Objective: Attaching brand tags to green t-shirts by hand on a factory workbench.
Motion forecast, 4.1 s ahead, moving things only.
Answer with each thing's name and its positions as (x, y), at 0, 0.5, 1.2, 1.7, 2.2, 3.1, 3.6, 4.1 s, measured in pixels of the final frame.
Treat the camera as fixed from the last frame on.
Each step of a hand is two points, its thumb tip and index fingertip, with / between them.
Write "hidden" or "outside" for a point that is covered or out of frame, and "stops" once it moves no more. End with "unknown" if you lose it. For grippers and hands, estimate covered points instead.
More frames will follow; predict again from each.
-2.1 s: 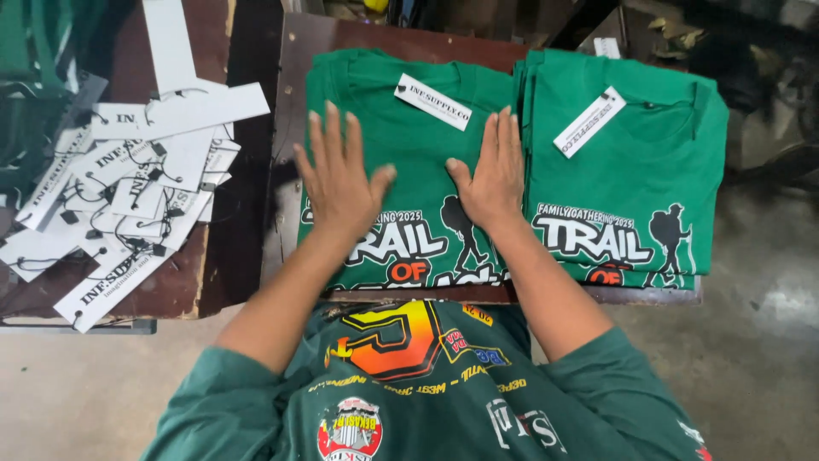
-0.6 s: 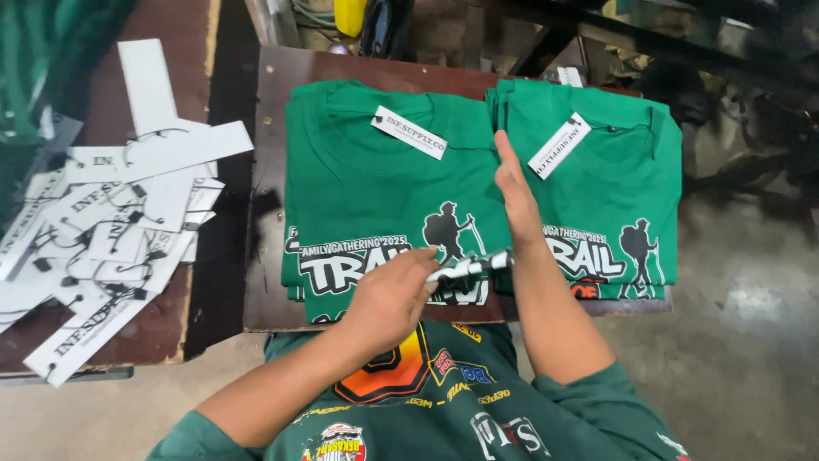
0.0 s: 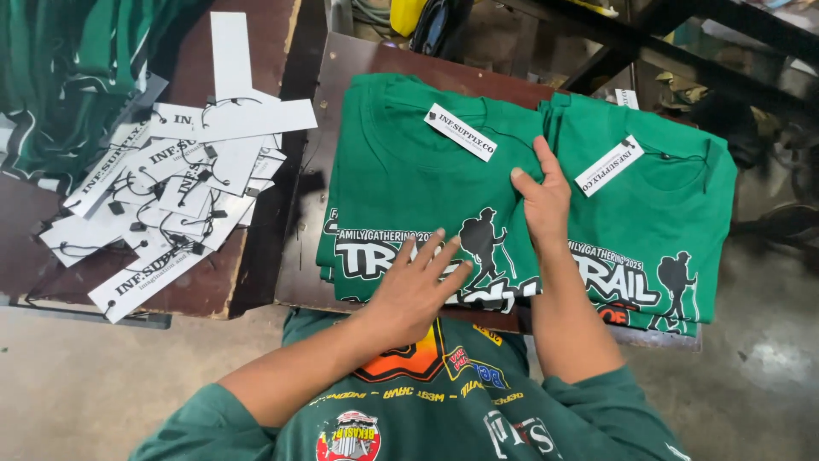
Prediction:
folded green t-shirt with tag: (438, 192) (439, 197) (640, 167) (644, 220) (635, 216) stops
white brand tag with black string: (258, 119) (258, 119) (258, 119) (258, 119) (258, 119) (254, 114) (234, 87) (370, 96)
left hand: (432, 304)/(468, 265) (377, 296)/(404, 264) (499, 236)/(567, 209) (591, 281)/(610, 274) (554, 317)/(580, 284) (180, 117)/(163, 89) (172, 100)/(176, 100) (301, 110)/(284, 131)
right hand: (515, 175)/(542, 141) (516, 177)/(545, 146) (706, 98)/(762, 45) (705, 205)/(745, 180) (712, 222)/(735, 188) (305, 106)/(311, 80) (304, 80)/(296, 68) (382, 129)/(374, 138)

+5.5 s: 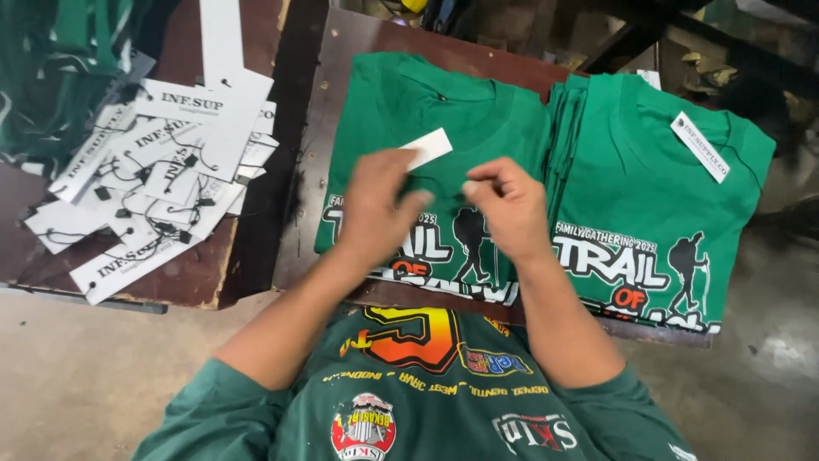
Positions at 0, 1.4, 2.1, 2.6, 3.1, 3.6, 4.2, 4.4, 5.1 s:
white brand tag with black string: (416, 152) (433, 150) stops
left hand: (425, 193)/(417, 155) (433, 124)/(428, 125) (432, 123)/(428, 126) (434, 125)/(430, 126) (433, 123)/(428, 127) (431, 128)/(425, 131) (432, 124)/(428, 126) stops
right hand: (468, 184)/(469, 174) (452, 104)/(453, 96) (458, 94)/(459, 92) (453, 92)/(453, 87) (448, 86)/(459, 80) (477, 54)/(476, 48) (454, 104)/(456, 87) (446, 101)/(451, 96) (443, 96)/(452, 96)

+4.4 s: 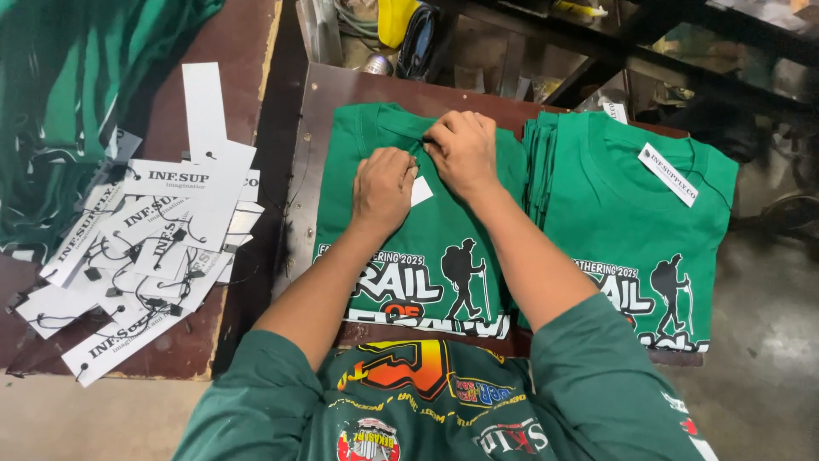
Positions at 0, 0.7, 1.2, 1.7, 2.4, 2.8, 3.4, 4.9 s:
left hand: (414, 168)/(409, 171) (414, 166)/(407, 169) (411, 164)/(406, 166) (412, 164)/(405, 166) (410, 138)/(406, 139) stops

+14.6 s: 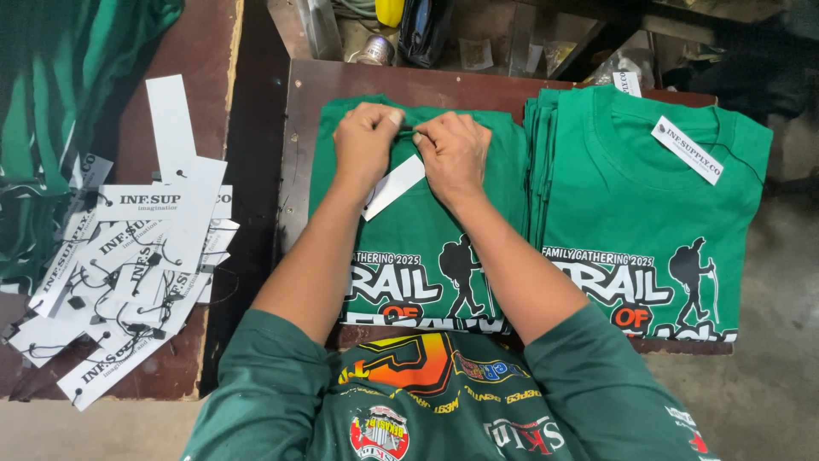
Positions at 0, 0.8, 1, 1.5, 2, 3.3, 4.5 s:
white brand tag with black string: (393, 187) (392, 186) (390, 186) (389, 185) (391, 186) (420, 172) (430, 180)
left hand: (398, 118)/(401, 120) (395, 122)/(395, 125) (396, 127)/(395, 127) (399, 124)/(397, 129) (401, 130)/(399, 134) (407, 119)/(412, 116) (432, 124)/(433, 122)
right hand: (416, 135)/(417, 135) (416, 136)/(416, 135) (416, 136)/(415, 134) (415, 135)/(414, 133) (415, 136)/(414, 134) (537, 137)/(543, 141) (530, 141)/(533, 146)

